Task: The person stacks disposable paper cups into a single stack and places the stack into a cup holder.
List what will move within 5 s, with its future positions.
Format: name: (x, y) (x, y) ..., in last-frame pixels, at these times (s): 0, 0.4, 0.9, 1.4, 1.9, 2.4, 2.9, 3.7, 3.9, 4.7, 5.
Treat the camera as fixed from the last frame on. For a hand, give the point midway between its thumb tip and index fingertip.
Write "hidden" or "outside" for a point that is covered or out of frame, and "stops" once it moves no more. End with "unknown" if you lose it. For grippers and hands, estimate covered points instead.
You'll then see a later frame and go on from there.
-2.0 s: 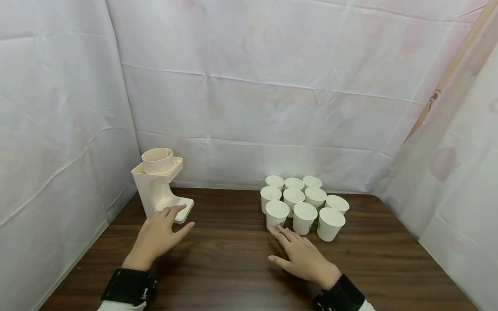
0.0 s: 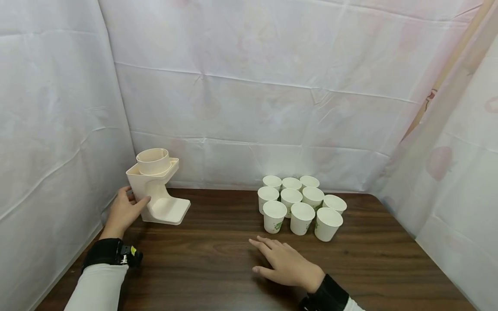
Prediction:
cream plastic cup holder: (153, 185) (153, 184) (153, 185) (155, 187) (157, 189) (162, 191) (171, 195) (180, 200) (182, 201) (187, 205) (187, 205)
left hand: (134, 192) (138, 189) (138, 187) (140, 190) (142, 191) (146, 195) (155, 200) (166, 206) (168, 208) (173, 214) (170, 219)

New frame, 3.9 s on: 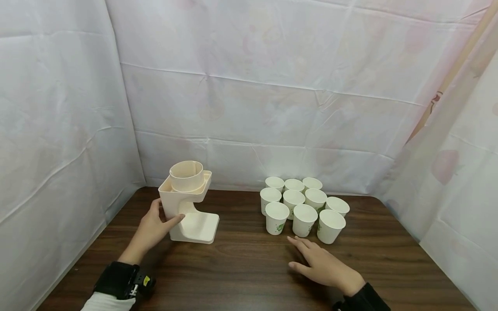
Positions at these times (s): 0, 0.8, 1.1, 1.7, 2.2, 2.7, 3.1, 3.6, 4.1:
left hand: (171, 208) (176, 214) (173, 219) (175, 228) (201, 237) (216, 247) (219, 250) (227, 255) (234, 255)
right hand: (288, 252) (289, 251) (289, 247) (293, 240) (292, 235) (287, 229) (283, 224) (276, 213) (269, 210)

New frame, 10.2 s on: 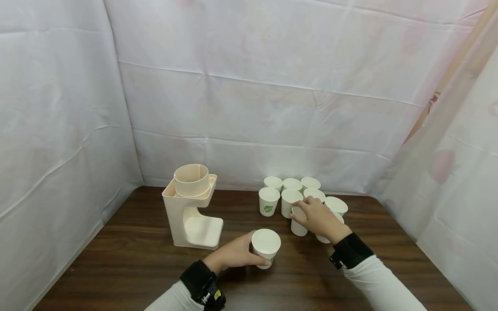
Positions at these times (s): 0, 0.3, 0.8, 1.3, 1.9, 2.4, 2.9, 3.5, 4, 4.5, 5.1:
white paper cup with green logo: (300, 220) (300, 220) (301, 223) (302, 223) (301, 223) (298, 221) (294, 219) (292, 214) (286, 217) (277, 228) (270, 239)
right hand: (292, 213) (292, 213) (292, 216) (292, 218) (292, 218) (289, 215) (286, 214) (282, 211) (275, 215) (263, 229) (257, 239)

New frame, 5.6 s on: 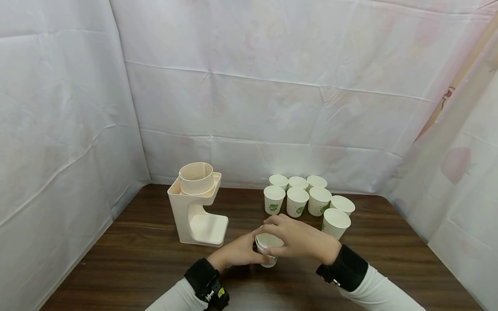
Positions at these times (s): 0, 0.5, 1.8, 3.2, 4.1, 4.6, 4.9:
white paper cup with green logo: (335, 225) (335, 225) (335, 225) (326, 224) (325, 227) (324, 232) (324, 235)
right hand: (260, 245) (258, 247) (290, 220) (324, 216) (323, 221) (320, 225) (319, 230)

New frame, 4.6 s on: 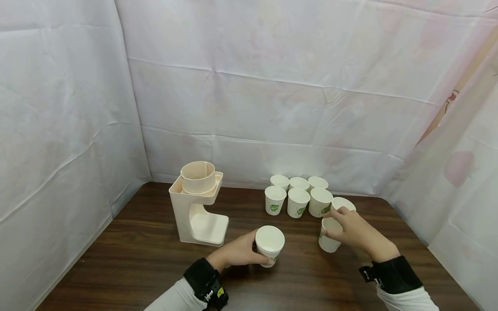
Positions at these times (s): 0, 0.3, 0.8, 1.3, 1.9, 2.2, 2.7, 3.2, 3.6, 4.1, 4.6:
white paper cup with green logo: (331, 235) (329, 238) (329, 239) (322, 233) (313, 225) (303, 223) (290, 223) (278, 227) (273, 233) (268, 239) (269, 243)
right hand: (322, 226) (320, 231) (319, 233) (312, 224) (303, 217) (294, 216) (279, 218) (266, 224) (261, 229) (257, 239) (258, 242)

